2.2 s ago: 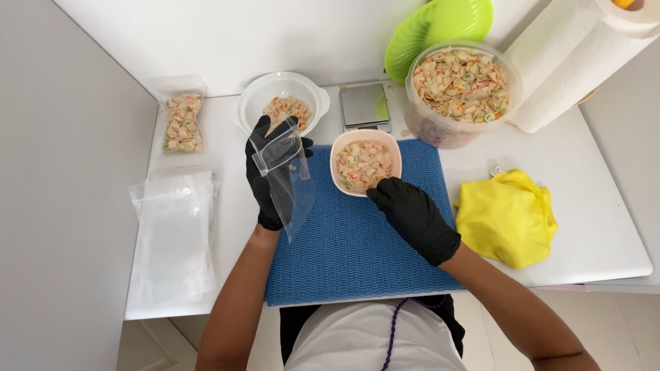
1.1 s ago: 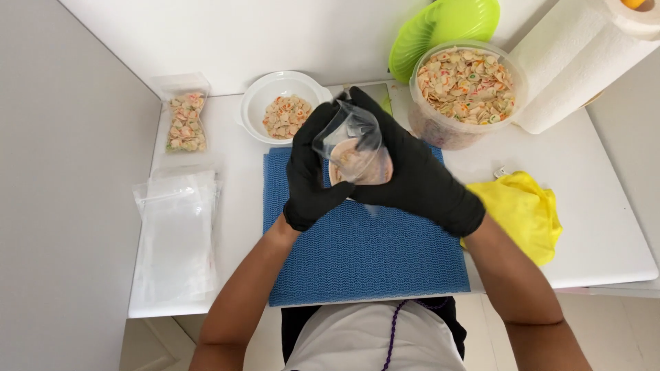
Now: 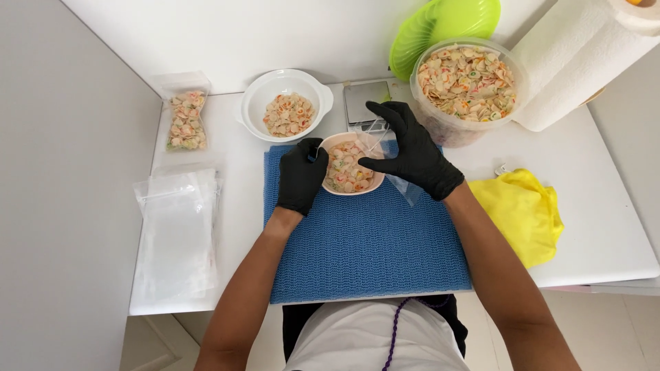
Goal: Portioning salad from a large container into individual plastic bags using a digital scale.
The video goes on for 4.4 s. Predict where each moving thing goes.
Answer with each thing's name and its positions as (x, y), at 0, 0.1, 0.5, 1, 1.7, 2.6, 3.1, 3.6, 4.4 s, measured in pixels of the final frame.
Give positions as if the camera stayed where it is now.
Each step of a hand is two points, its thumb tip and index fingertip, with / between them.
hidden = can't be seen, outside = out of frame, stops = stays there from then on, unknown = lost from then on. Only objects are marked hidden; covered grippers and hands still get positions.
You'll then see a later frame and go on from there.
left hand: (325, 150)/(324, 143) (326, 149)/(325, 140) (325, 149)/(323, 136) (343, 171)/(342, 158) (346, 152)/(345, 142) (347, 152)/(348, 141) (348, 178)/(345, 171) (350, 145)/(348, 135) (349, 150)/(349, 145)
right hand: (363, 165)/(369, 107) (367, 166)/(368, 106) (359, 165)/(366, 105) (362, 173)/(362, 115) (362, 180)/(360, 120) (366, 178)/(363, 116) (368, 173)/(369, 111) stops

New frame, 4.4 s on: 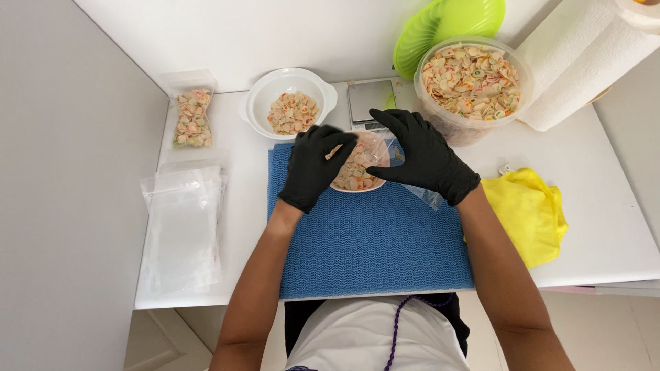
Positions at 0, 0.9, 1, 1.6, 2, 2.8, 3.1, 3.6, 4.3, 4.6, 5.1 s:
left hand: (353, 148)/(353, 143) (352, 153)/(353, 147) (355, 146)/(358, 134) (346, 172)/(348, 163) (346, 148)/(346, 139) (343, 180)/(346, 163) (346, 165)/(349, 160) (344, 137)/(342, 123) (352, 166)/(355, 156) (350, 153)/(348, 139) (351, 144)/(353, 123)

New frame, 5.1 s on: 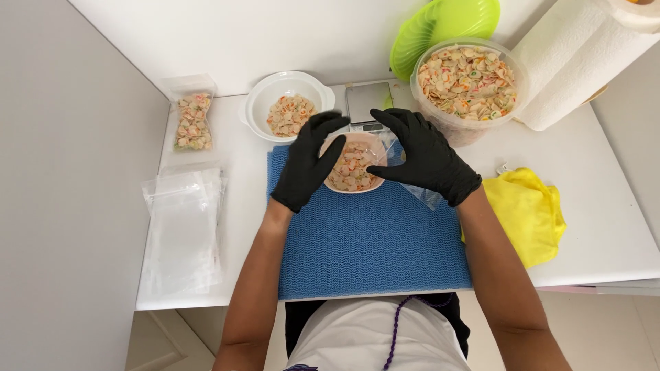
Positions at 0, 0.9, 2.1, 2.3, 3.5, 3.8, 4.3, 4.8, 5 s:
clear plastic zip bag: (392, 156) (392, 156) (417, 145) (433, 135) (395, 157) stops
left hand: (349, 147)/(350, 126) (345, 148)/(346, 138) (351, 123)/(349, 98) (361, 143)/(350, 97) (345, 170)/(345, 160) (345, 165)/(343, 159) (344, 157)/(343, 149) (345, 146)/(344, 121) (352, 174)/(347, 168)
right hand: (373, 174)/(375, 112) (374, 172)/(377, 112) (389, 159)/(401, 88) (407, 142)/(433, 70) (372, 171)/(379, 112) stops

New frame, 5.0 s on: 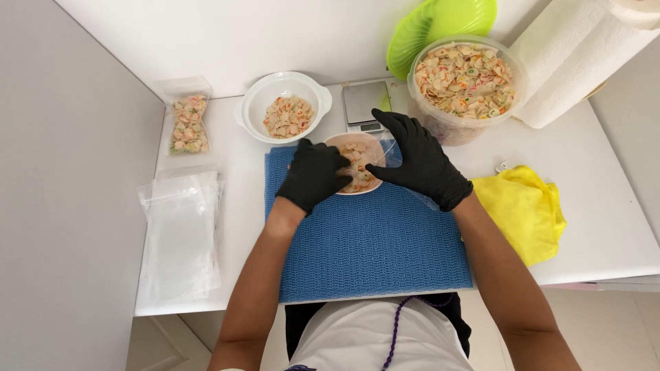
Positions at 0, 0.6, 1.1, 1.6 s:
left hand: (350, 174)/(345, 168) (343, 145)/(339, 134) (345, 157)/(346, 147) (342, 143)/(345, 131)

